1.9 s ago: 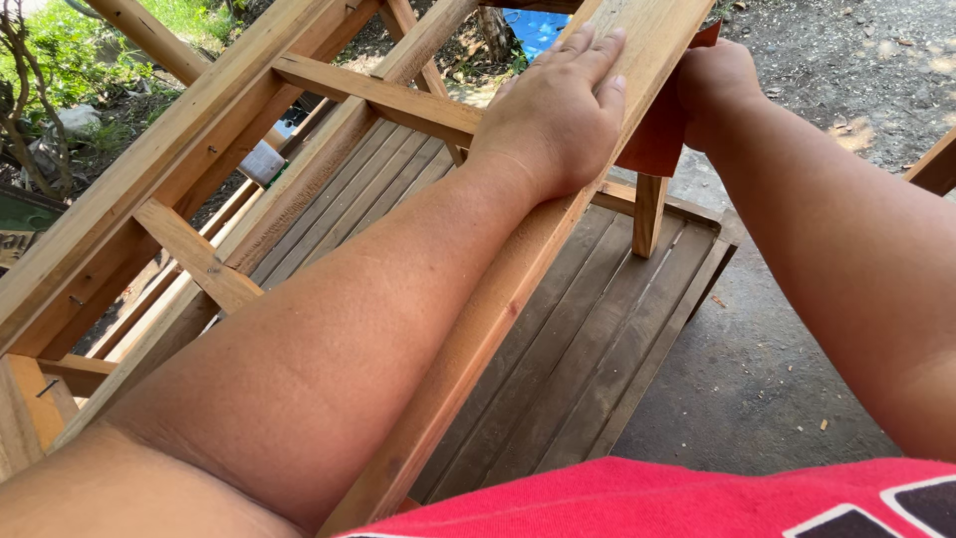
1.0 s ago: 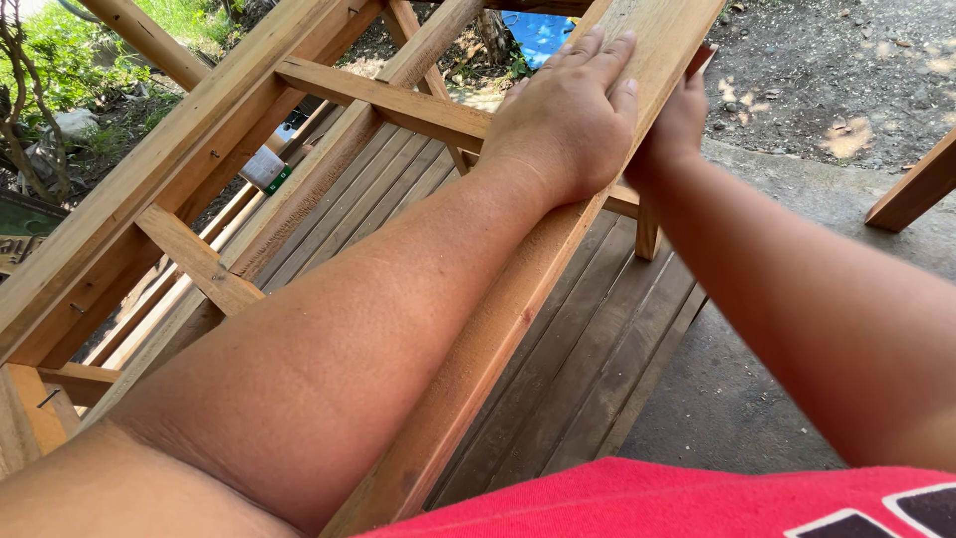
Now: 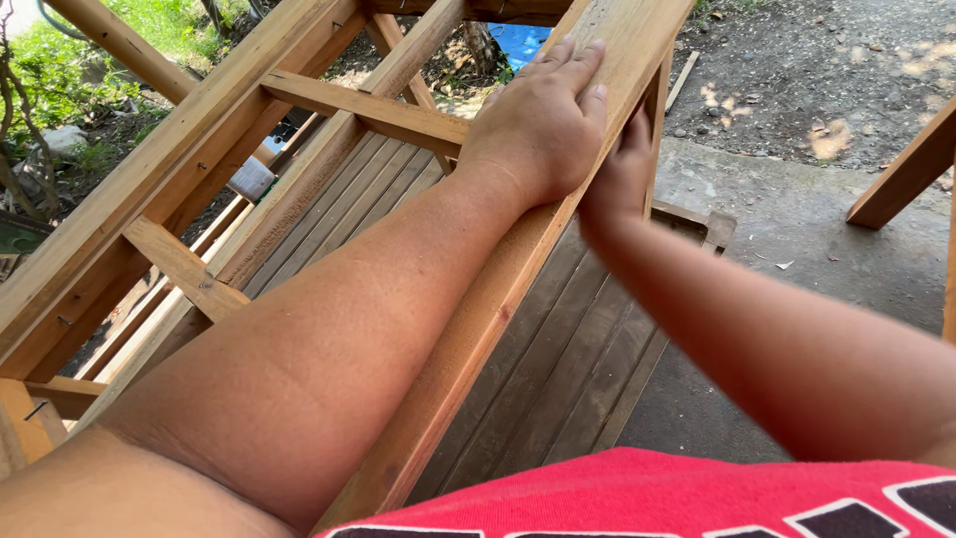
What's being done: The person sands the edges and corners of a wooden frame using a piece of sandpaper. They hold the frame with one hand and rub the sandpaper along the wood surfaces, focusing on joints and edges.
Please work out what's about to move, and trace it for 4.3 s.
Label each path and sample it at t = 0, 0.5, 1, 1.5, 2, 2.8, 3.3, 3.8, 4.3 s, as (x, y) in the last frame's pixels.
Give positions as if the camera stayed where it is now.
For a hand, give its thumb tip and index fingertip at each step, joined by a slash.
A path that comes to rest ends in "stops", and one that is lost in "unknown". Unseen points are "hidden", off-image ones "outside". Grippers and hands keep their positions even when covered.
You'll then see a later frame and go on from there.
orange sandpaper sheet with white printed back: (655, 91) (629, 123) hidden hidden hidden hidden hidden hidden hidden
right hand: (597, 114)/(607, 87) (586, 133)/(598, 108) (594, 126)/(599, 105) (618, 84)/(630, 58) (648, 40)/(650, 24) (584, 139)/(593, 113) (587, 133)/(589, 108) (613, 88)/(626, 54) (624, 36)/(633, 16)

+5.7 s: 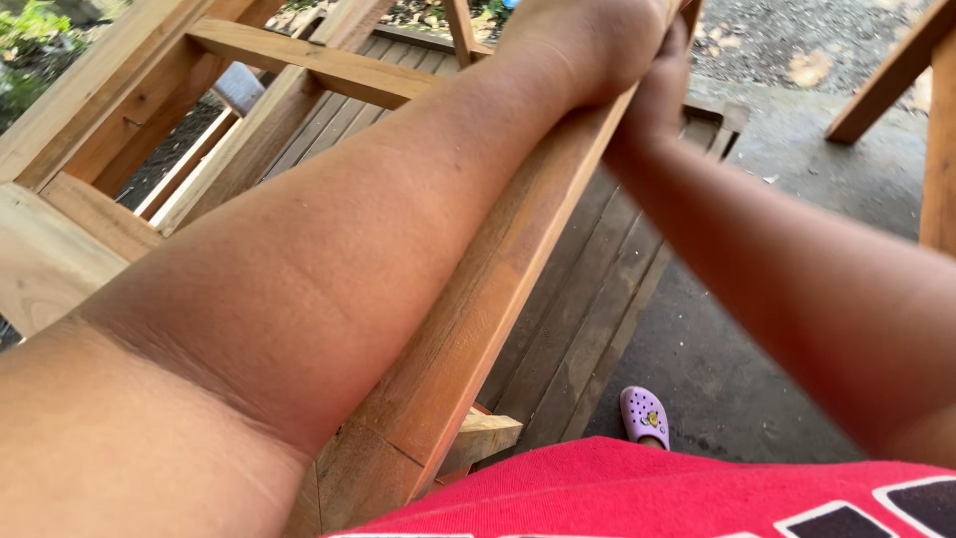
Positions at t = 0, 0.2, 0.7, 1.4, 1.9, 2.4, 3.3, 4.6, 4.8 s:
left hand: outside/(633, 16) outside outside (623, 6)/outside (609, 47)/outside (593, 51)/outside (587, 45)/outside (599, 13)/outside (601, 11)/outside
right hand: (661, 7)/(626, 2) outside (596, 71)/(603, 51) (577, 130)/(576, 105) (619, 54)/(621, 24) (637, 0)/outside (578, 119)/(578, 94) (599, 77)/(607, 56) (634, 7)/outside

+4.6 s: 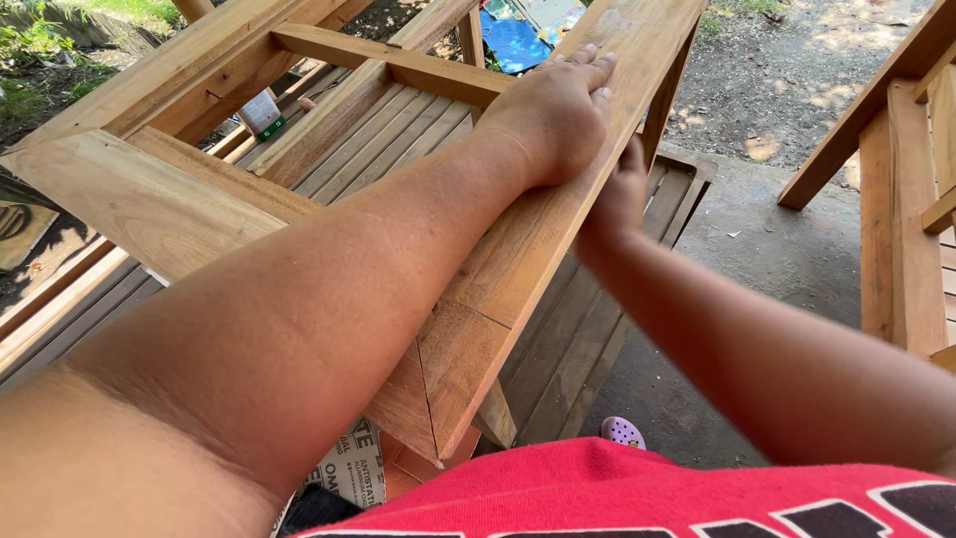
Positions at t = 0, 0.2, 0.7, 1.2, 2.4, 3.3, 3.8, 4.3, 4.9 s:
orange sandpaper sheet with white printed back: hidden hidden (652, 142) (655, 106) outside (658, 109) (564, 231) (487, 331) (411, 423)
left hand: (601, 84)/(605, 53) (603, 83)/(607, 49) (607, 80)/(616, 44) (631, 60)/(630, 28) outside (630, 71)/(634, 39) (574, 113)/(587, 72) (509, 187)/(514, 147) (436, 233)/(461, 191)
right hand: (595, 136)/(602, 122) (626, 87)/(627, 77) (683, 121)/(649, 111) (664, 78)/(646, 83) outside (673, 58)/(655, 61) (575, 182)/(556, 176) (503, 263)/(482, 257) (438, 382)/(418, 361)

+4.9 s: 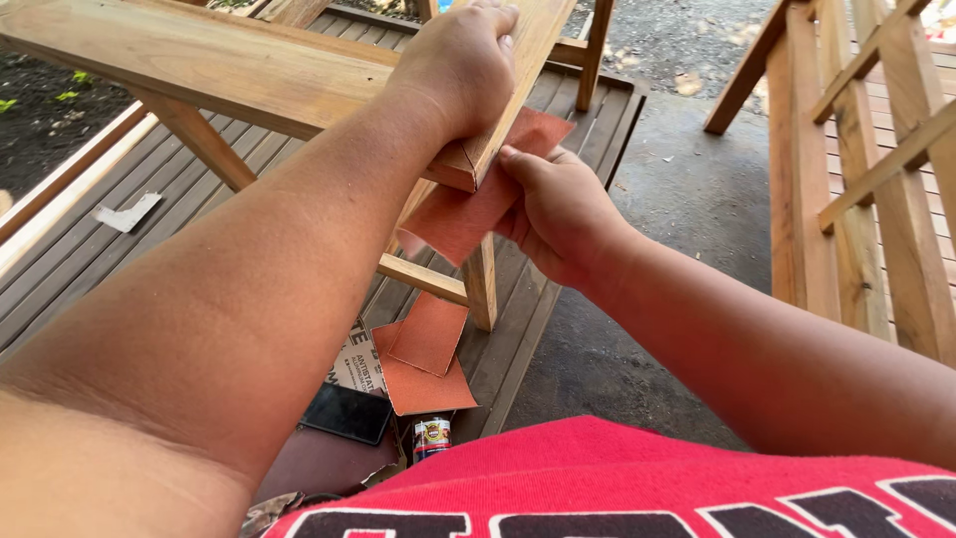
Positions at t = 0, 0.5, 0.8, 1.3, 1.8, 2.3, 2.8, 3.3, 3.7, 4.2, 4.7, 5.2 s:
orange sandpaper sheet with white printed back: (480, 194) (481, 199) (483, 201) (477, 203) (479, 204) (481, 203) (487, 201) (481, 200) (467, 209) (470, 270) (563, 173) (539, 150)
left hand: (501, 34)/(512, 13) (494, 32)/(508, 34) (503, 26)/(512, 34) (496, 22)/(508, 31) (492, 30)/(514, 31) (497, 31)/(521, 26) (502, 34)/(520, 27) (440, 79)/(449, 43) (431, 78)/(442, 46) (426, 212)/(452, 207) (491, 167)/(524, 148) (484, 169)/(524, 159)
right hand: (507, 147)/(483, 146) (515, 160)/(493, 161) (520, 166)/(499, 161) (516, 176)/(491, 170) (511, 170)/(486, 164) (514, 163)/(494, 159) (523, 165)/(500, 156) (520, 161)/(501, 149) (494, 170)/(475, 157) (503, 233)/(486, 219) (632, 143)/(555, 187) (587, 124)/(541, 158)

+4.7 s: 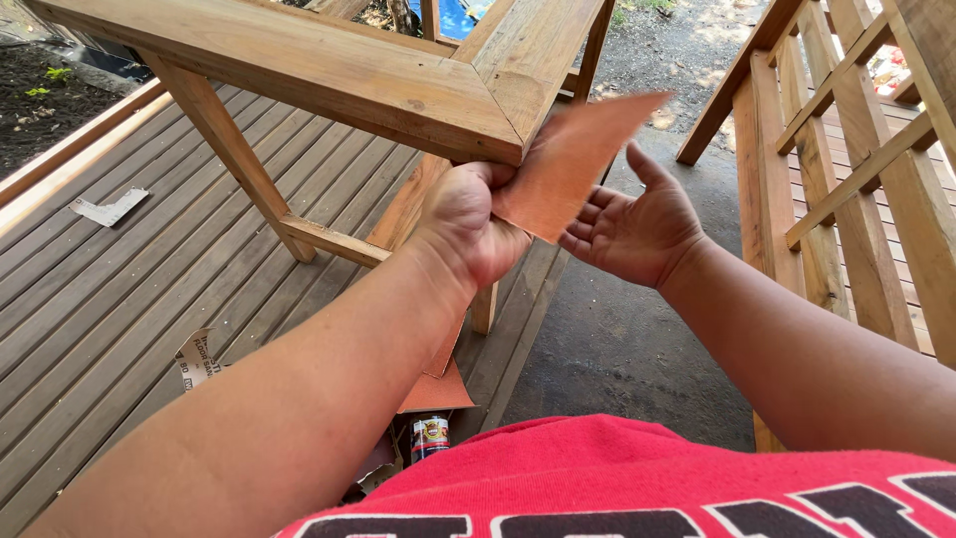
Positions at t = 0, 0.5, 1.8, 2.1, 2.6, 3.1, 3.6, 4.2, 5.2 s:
orange sandpaper sheet with white printed back: (571, 164) (551, 143) (264, 80) (402, 91) (255, 103) (379, 155) (428, 156) (401, 137) (274, 113)
left hand: (507, 157)/(537, 142) (501, 158)/(536, 152) (345, 86)/(353, 75) (494, 127)/(502, 90) (197, 77)/(239, 91) (328, 126)/(325, 114) (428, 148)/(402, 115) (406, 128)/(375, 105) (271, 100)/(253, 74)
right hand: (630, 140)/(559, 180) (592, 122)/(549, 153) (540, 82)/(518, 98) (540, 76)/(490, 95) (507, 105)/(526, 38) (502, 107)/(518, 37) (499, 99)/(524, 32) (516, 96)/(529, 25) (529, 81)/(513, 94)

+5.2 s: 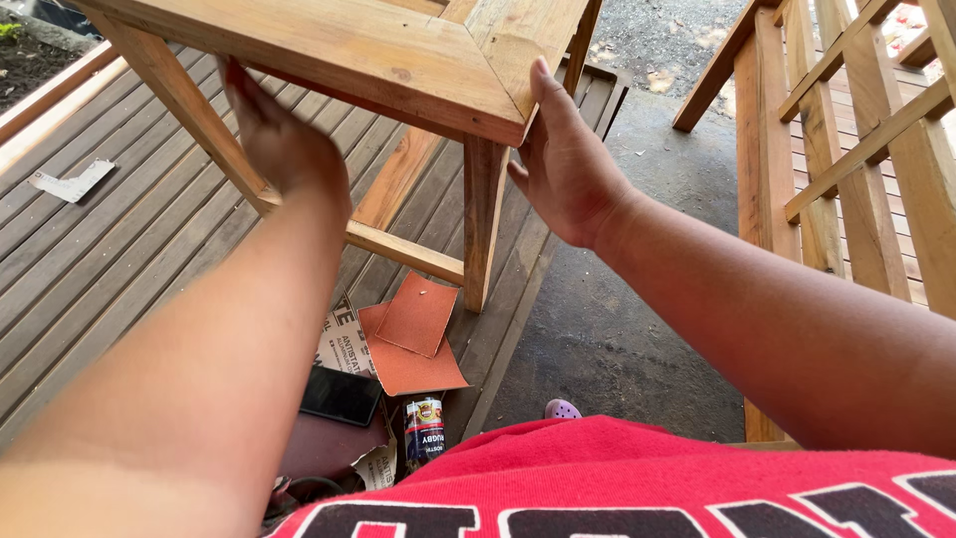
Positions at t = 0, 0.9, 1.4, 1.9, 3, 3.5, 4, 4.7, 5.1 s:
orange sandpaper sheet with white printed back: (246, 93) hidden hidden hidden hidden hidden hidden (259, 154) (433, 93)
left hand: (242, 78)/(221, 45) (296, 60)/(256, 46) (261, 91)/(268, 69) (320, 113)/(329, 79) (118, 7)/outside (176, 37)/(191, 7) (308, 79)/(280, 53) (277, 145)/(221, 112) (547, 79)/(495, 23)
right hand: (539, 68)/(516, 78) (554, 53)/(563, 39) (525, 78)/outside (521, 75)/outside (563, 150)/(524, 118) (549, 139)/(529, 95) (526, 132)/(514, 88) (583, 97)/(539, 81) (596, 99)/(569, 100)

